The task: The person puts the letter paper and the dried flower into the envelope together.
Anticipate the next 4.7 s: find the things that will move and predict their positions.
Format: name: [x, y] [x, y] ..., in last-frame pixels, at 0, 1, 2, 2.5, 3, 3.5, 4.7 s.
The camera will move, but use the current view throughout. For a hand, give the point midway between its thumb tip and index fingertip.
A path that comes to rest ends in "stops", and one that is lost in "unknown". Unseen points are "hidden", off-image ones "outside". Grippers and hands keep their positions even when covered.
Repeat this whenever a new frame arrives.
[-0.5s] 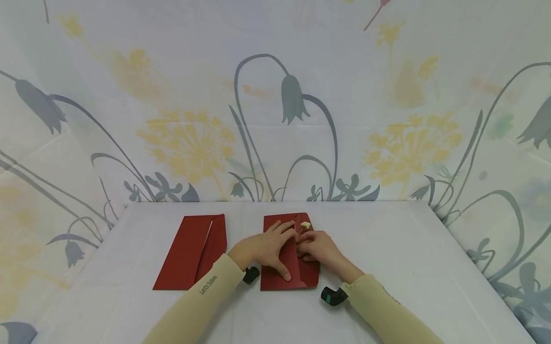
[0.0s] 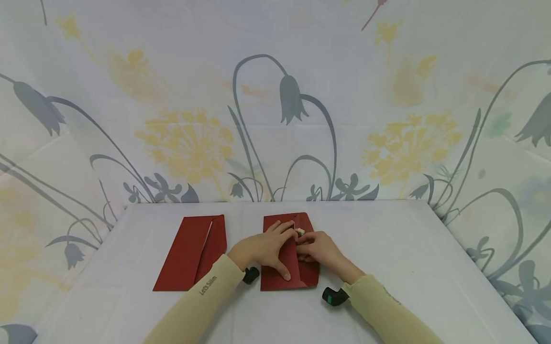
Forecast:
right hand: [297, 245] [301, 235] stops

